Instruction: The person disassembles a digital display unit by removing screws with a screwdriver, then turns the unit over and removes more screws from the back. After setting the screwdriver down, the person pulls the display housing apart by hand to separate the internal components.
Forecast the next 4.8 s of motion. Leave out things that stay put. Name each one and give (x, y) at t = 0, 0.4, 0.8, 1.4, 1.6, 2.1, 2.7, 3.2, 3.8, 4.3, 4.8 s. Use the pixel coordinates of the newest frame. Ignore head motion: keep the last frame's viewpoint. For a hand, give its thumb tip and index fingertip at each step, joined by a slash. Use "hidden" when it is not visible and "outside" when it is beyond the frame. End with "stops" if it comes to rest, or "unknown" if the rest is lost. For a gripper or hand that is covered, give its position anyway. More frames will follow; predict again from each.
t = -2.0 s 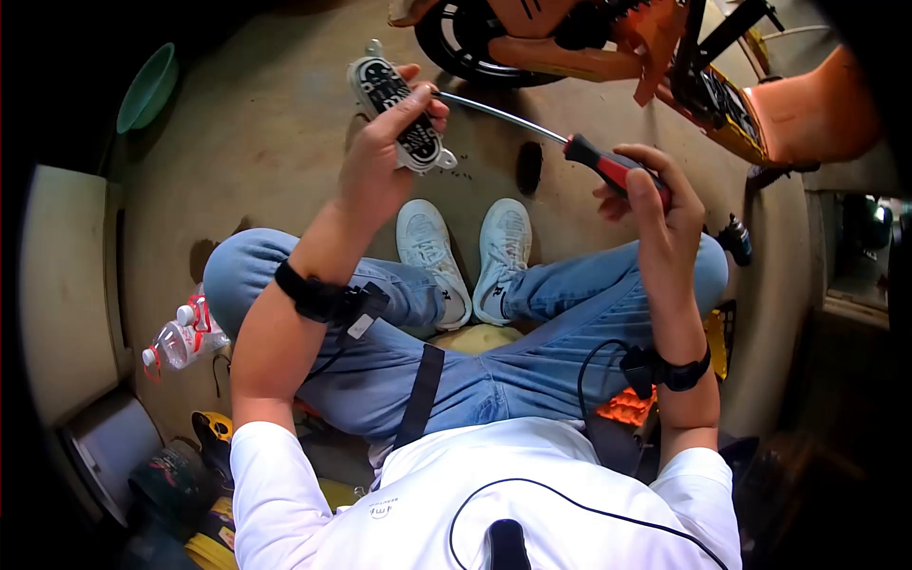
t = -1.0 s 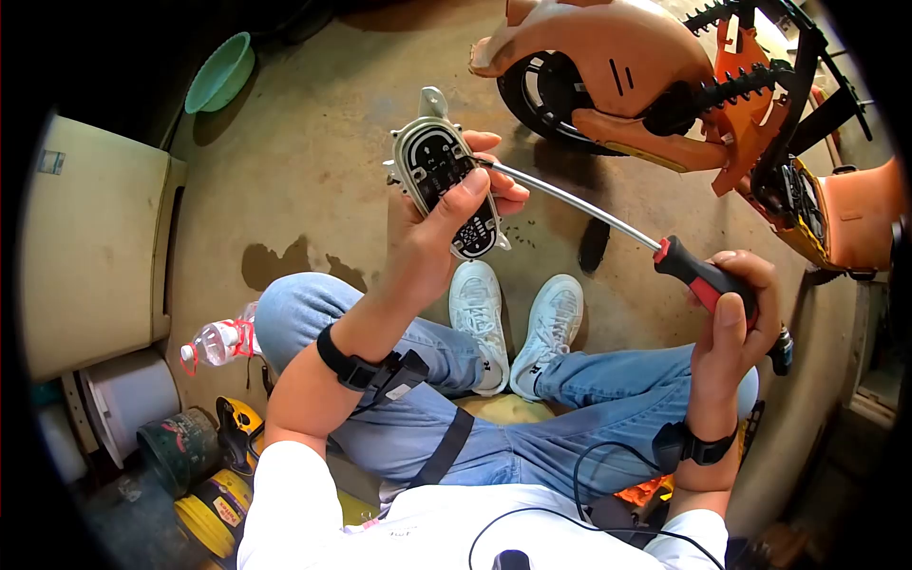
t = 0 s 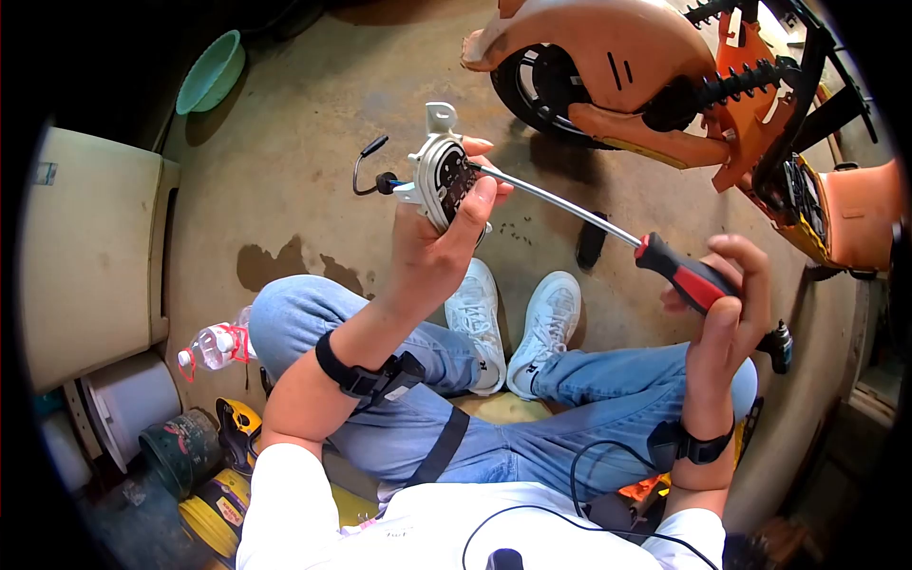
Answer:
oval digital display unit: (446, 181) (463, 186) (467, 190) (473, 196) (469, 197) (468, 203) (475, 200) (477, 196) (474, 197) (470, 196) (476, 202)
red and black screwdriver: (646, 248) (655, 233) (655, 229) (647, 225) (643, 224) (635, 234) (634, 222) (635, 219) (628, 221) stops
left hand: (489, 178)/(490, 145) (506, 191)/(500, 158) (514, 200)/(509, 168) (517, 206)/(511, 176) (515, 211)/(506, 184) (511, 217)/(505, 190) (516, 215)/(510, 187) (516, 214)/(512, 185) (515, 212)/(508, 185) (510, 208)/(505, 183) unknown
right hand: (720, 306)/(711, 245) (747, 248)/(725, 220) (741, 243)/(714, 226) (715, 237)/(700, 213) (713, 257)/(711, 211) (706, 246)/(694, 227) (704, 232)/(691, 198) (701, 227)/(686, 196) (717, 225)/(695, 192) (702, 236)/(691, 193) (696, 228)/(682, 202)

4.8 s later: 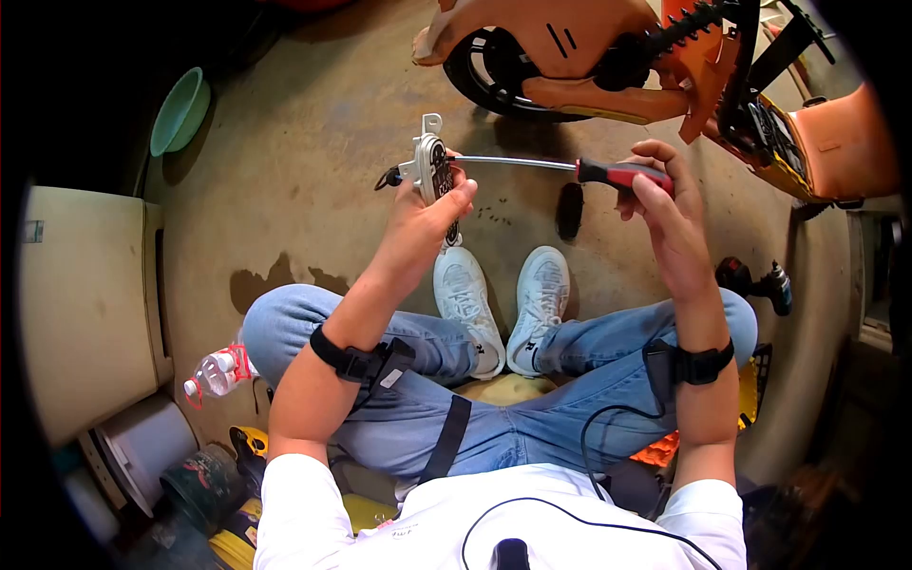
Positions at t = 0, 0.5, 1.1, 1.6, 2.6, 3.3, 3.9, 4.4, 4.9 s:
oval digital display unit: (437, 180) (443, 184) (432, 193) (434, 183) (443, 196) (419, 198) (412, 196) (407, 192) (395, 190)
red and black screwdriver: (581, 170) (585, 176) (582, 185) (587, 177) (588, 188) (596, 186) (527, 219) (516, 219) (560, 179)
right hand: (652, 163)/(636, 144) (647, 170)/(641, 153) (640, 178)/(635, 155) (638, 184)/(645, 148) (629, 195)/(633, 183) (632, 186)/(631, 175) (523, 220)/(529, 208) (514, 219)/(521, 205) (602, 171)/(588, 172)

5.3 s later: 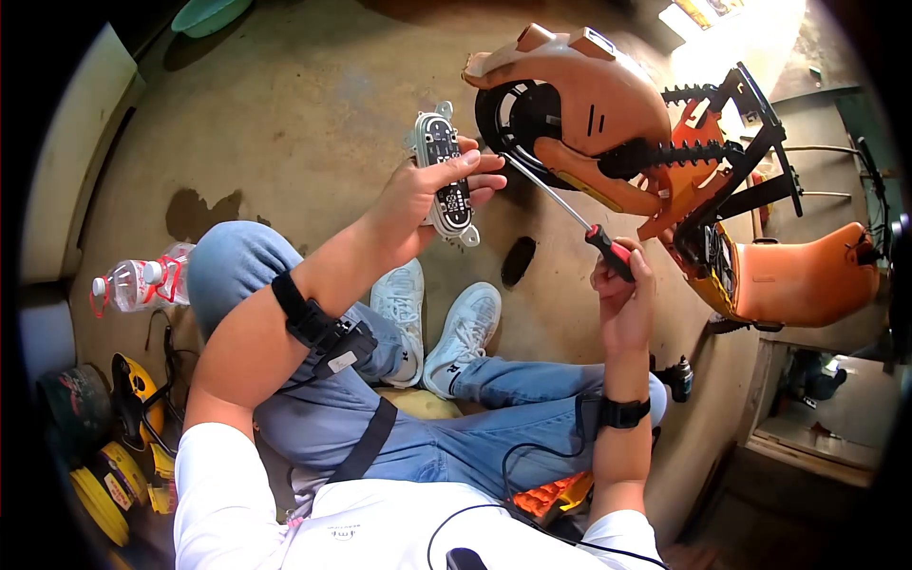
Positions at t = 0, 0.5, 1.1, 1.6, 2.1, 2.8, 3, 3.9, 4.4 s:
oval digital display unit: (443, 175) (446, 172) (441, 171) (446, 159) (448, 158) (433, 146) (430, 139) (456, 145) (461, 145)
red and black screwdriver: (591, 232) (586, 236) (581, 236) (600, 243) (597, 246) (583, 237) (577, 232) (585, 256) (579, 251)
left hand: (472, 149)/(475, 143) (479, 151)/(477, 141) (475, 151)/(473, 144) (481, 148)/(484, 139) (485, 151)/(486, 141) (475, 148)/(470, 132) (473, 139)/(464, 123) (467, 117)/(491, 115) (480, 129)/(493, 118)
right hand: (639, 251)/(616, 237) (633, 251)/(612, 238) (626, 261)/(617, 241) (648, 266)/(633, 245) (642, 267)/(630, 246) (625, 256)/(625, 242) (618, 254)/(619, 236) (636, 267)/(631, 244) (627, 261)/(627, 245)

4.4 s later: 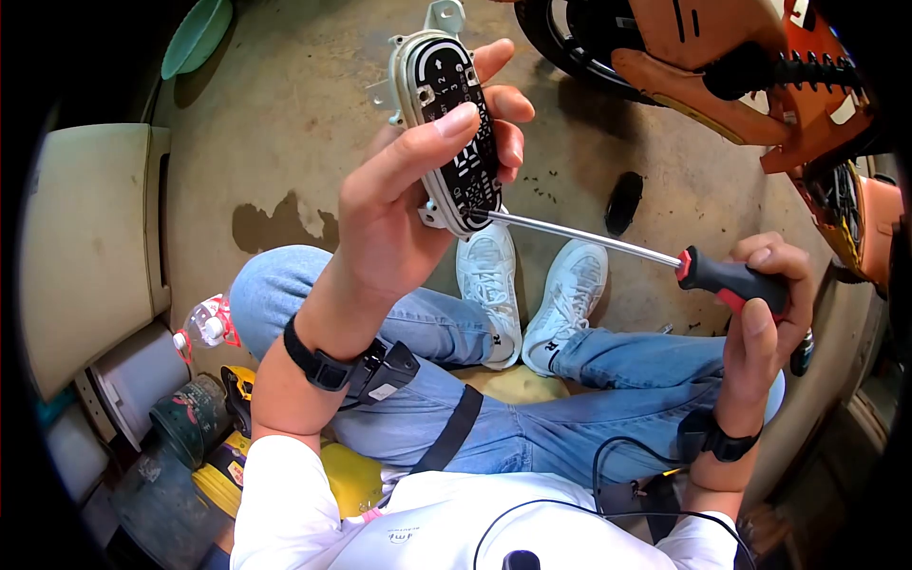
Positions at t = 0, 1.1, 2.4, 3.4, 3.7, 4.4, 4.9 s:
oval digital display unit: (449, 131) (455, 145) (448, 153) (458, 160) stops
red and black screwdriver: (684, 266) (649, 230) (639, 239) (651, 233) (642, 245) (640, 234) (638, 246)
left hand: (453, 106)/(503, 56) (485, 129)/(490, 80) (471, 137)/(483, 91) (480, 146)/(500, 94) (476, 144)/(496, 91) unknown
right hand: (755, 305)/(758, 254) (730, 247)/(722, 201) (721, 248)/(695, 208) (729, 252)/(714, 208) (728, 271)/(715, 213) (724, 243)/(704, 206) (739, 255)/(710, 209)

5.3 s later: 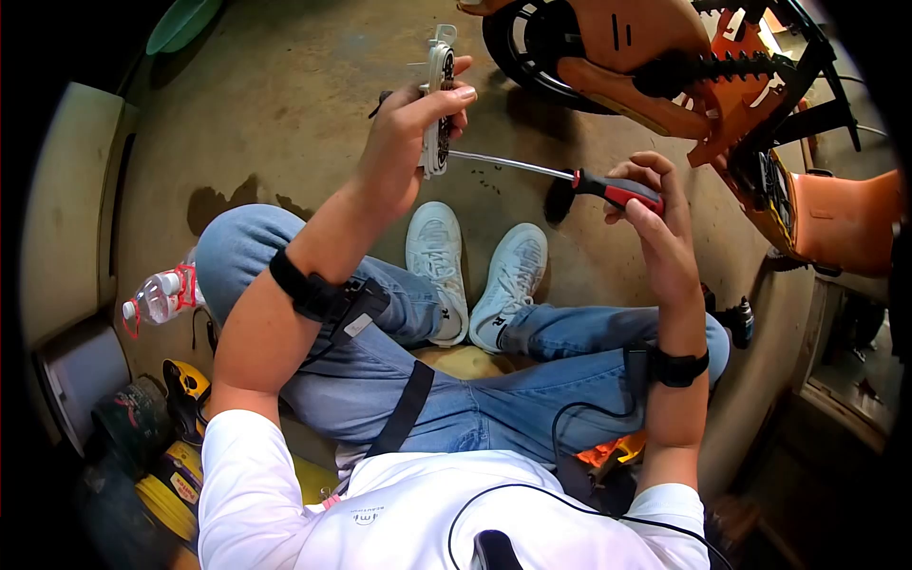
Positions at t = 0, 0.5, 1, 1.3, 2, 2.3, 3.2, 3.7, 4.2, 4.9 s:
red and black screwdriver: (579, 180) (578, 178) (580, 184) (575, 178) (577, 180) (603, 170) (422, 437) (417, 414) (418, 412) (683, 358)
right hand: (666, 182)/(639, 149) (657, 178)/(637, 150) (645, 179)/(629, 164) (645, 179)/(628, 161) (634, 181)/(613, 175) (661, 180)/(641, 164) (327, 477)/(322, 334) (319, 418)/(322, 345) (320, 419)/(333, 364) (604, 341)/(632, 225)

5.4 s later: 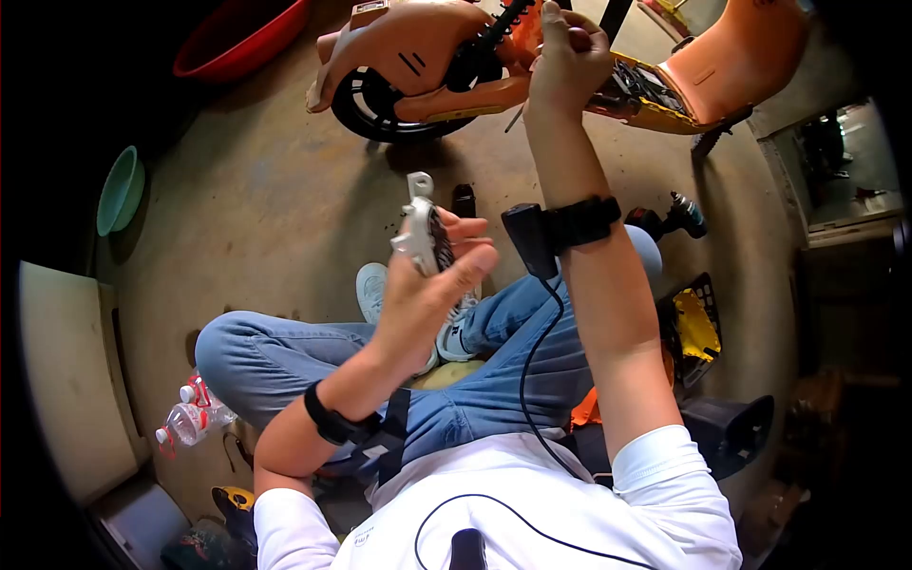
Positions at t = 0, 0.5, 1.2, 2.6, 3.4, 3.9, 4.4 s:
oval digital display unit: (429, 242) (459, 244) (456, 242) (285, 177) (298, 178) (298, 179) (297, 187)
red and black screwdriver: (549, 64) (545, 36) (525, 52) (407, 206) (414, 184) (414, 196) (418, 175)
left hand: (484, 245)/(460, 216) (524, 238)/(496, 225) (524, 240)/(490, 225) (263, 151)/(290, 135) (279, 157)/(296, 151) (279, 156)/(301, 146) (295, 158)/(297, 156)
right hand: (555, 1)/(555, 13) (515, 2)/(523, 10) (489, 22)/(508, 25) (395, 218)/(373, 208) (403, 182)/(412, 173) (405, 194)/(412, 184) (406, 172)/(416, 162)

